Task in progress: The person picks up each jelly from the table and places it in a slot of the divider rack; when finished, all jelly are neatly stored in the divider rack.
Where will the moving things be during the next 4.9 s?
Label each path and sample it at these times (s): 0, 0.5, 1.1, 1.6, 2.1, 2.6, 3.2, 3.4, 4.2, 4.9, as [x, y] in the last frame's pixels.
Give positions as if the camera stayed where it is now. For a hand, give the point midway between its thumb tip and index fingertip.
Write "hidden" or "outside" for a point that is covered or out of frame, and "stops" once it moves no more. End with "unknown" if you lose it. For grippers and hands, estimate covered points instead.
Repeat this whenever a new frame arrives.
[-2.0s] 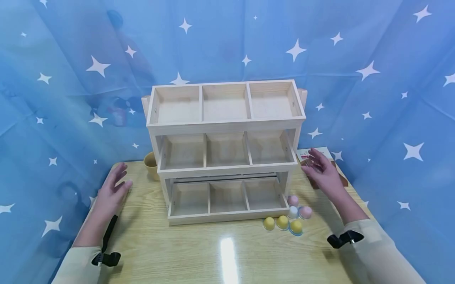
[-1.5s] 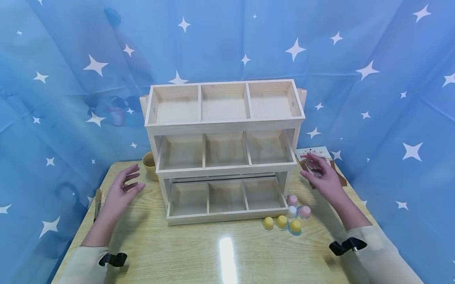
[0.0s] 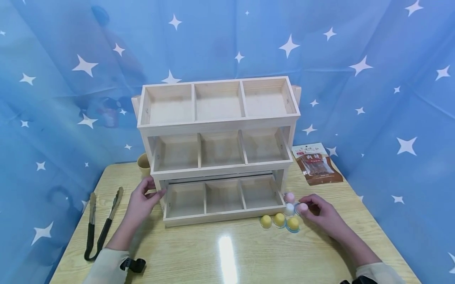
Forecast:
pink jelly cup: [302, 208] [303, 207] [303, 196] [286, 194] [267, 192] [252, 193] [234, 193] [227, 194] [204, 197] [185, 199]
right hand: [306, 206] [307, 207] [306, 195] [290, 194] [271, 192] [257, 192] [238, 194] [231, 195] [207, 198] [188, 200]

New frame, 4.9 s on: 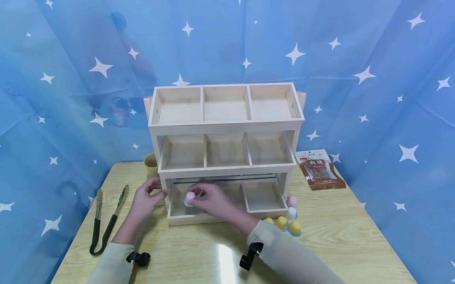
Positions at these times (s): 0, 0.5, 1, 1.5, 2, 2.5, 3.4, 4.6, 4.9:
pink jelly cup: [190, 198] [181, 201] [179, 204] [180, 206] stops
right hand: [193, 199] [184, 202] [183, 204] [182, 207] [182, 207] [185, 206] [252, 214] [299, 225] [298, 226]

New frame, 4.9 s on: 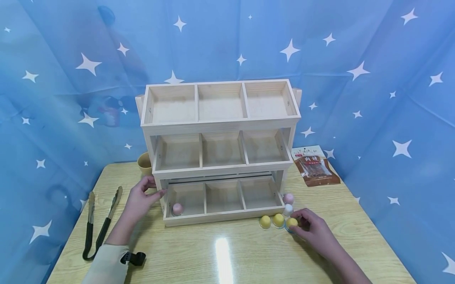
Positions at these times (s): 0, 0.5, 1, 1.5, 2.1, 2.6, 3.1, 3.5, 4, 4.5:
yellow jelly cup with blue rim: [291, 224] [293, 223] [296, 219] [284, 206] [243, 200] [221, 199] [203, 200] [193, 201] [188, 203] [188, 205]
right hand: [295, 223] [297, 224] [299, 221] [286, 207] [246, 202] [224, 202] [207, 202] [196, 203] [192, 203] [193, 207]

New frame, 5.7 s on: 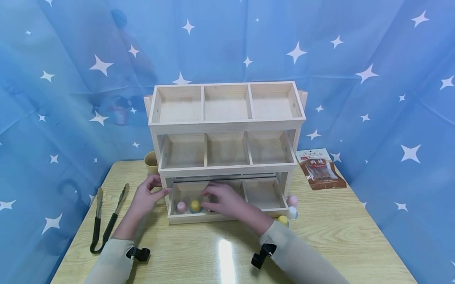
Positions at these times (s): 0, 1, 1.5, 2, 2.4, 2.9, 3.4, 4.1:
yellow jelly cup: [283, 221] hidden hidden [283, 220] [282, 225] [281, 228] [281, 219] [252, 205]
right hand: [207, 201] [256, 213] [279, 219] [286, 221] [285, 228] [283, 230] [283, 222] [255, 207]

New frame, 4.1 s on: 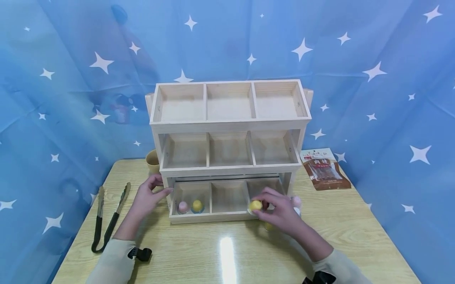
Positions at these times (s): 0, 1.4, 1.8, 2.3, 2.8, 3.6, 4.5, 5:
yellow jelly cup: [255, 207] [220, 200] stops
right hand: [258, 209] [223, 202] [223, 204] [223, 204] [233, 200] [264, 213] [277, 229] [274, 233]

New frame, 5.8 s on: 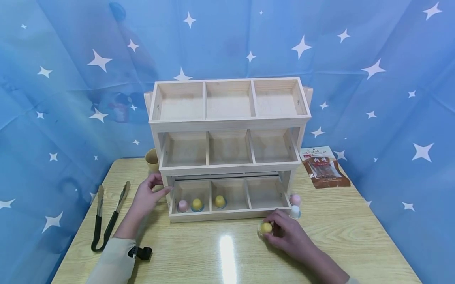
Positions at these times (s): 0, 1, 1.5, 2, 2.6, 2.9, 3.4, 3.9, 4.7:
yellow jelly cup: [265, 229] [239, 200] [233, 197] [232, 198] stops
right hand: [269, 231] [243, 202] [238, 197] [237, 198] [236, 199] [237, 197] [250, 199] [283, 201] [300, 211]

